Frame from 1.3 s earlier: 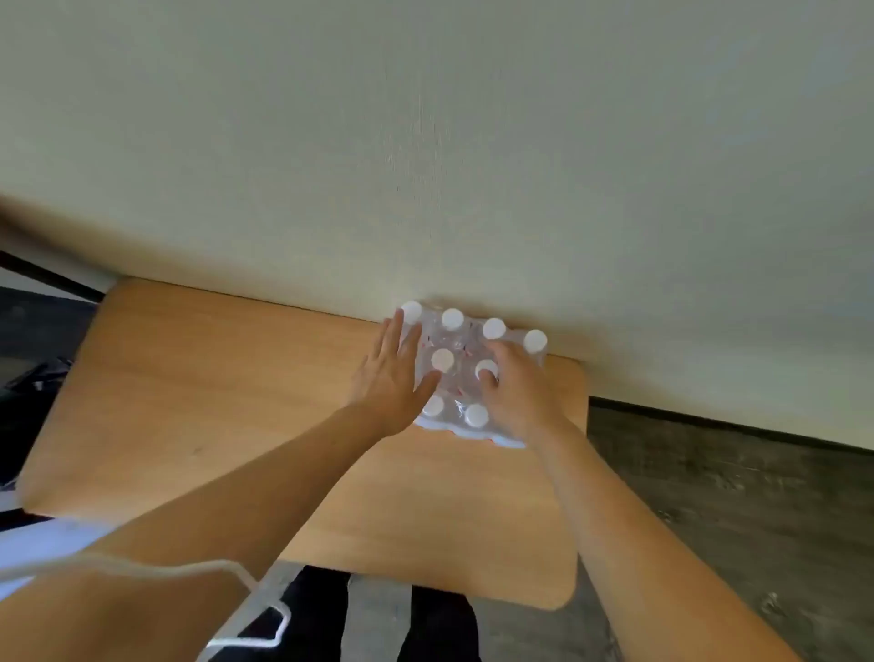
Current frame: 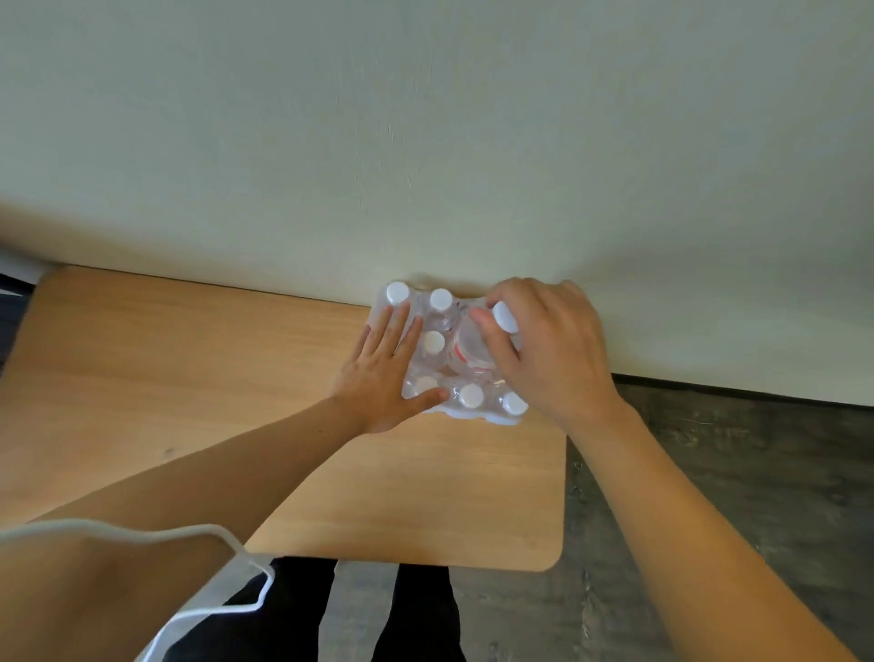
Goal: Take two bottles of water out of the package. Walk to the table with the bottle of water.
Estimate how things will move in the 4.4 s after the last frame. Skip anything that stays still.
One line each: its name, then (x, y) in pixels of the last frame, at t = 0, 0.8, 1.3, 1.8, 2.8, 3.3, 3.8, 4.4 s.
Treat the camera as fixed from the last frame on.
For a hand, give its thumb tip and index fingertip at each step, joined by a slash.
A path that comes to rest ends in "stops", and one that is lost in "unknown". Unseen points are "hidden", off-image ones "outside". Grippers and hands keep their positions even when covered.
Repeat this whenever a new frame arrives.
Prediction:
clear water bottle with white cap: (475, 345) (334, 420) (310, 454) (313, 462) (360, 450) (318, 457) outside hidden
clear water bottle with white cap: (433, 355) (433, 355) (429, 352) (424, 348) (427, 379) (422, 375) (211, 570) hidden
left hand: (448, 391)/(415, 313) (354, 470)/(331, 422) (324, 501)/(314, 457) (329, 517)/(323, 458) (391, 498)/(379, 446) (363, 496)/(341, 453) outside/(104, 661) unknown
right hand: (484, 300)/(503, 311) (423, 342)/(427, 343) (421, 346)/(417, 326) (442, 341)/(438, 321) (393, 395)/(443, 335) (387, 400)/(422, 332) (140, 609)/(170, 482) unknown

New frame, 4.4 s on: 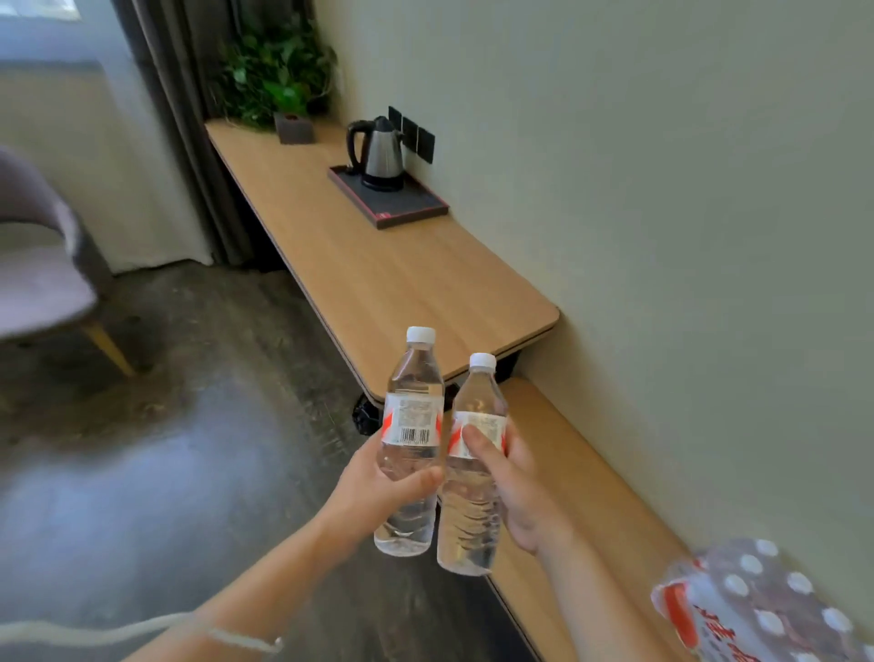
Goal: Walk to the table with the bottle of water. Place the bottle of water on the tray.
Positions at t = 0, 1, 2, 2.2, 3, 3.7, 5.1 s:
clear water bottle with white cap: (411, 442) (186, 201) (298, 133) (327, 135) (412, 153) (400, 134) (403, 144)
clear water bottle with white cap: (474, 464) (245, 221) (309, 140) (340, 150) (425, 147) (409, 138) (410, 144)
left hand: (447, 474)/(434, 431) (200, 192)/(201, 203) (299, 134)/(305, 147) (328, 136)/(328, 150) (412, 172)/(415, 151) (410, 131)/(423, 118) (418, 133)/(425, 132)
right hand: (460, 437)/(464, 421) (235, 200)/(244, 203) (315, 133)/(331, 137) (346, 145)/(357, 149) (421, 156)/(442, 153) (422, 141)/(438, 129) (427, 138)/(433, 138)

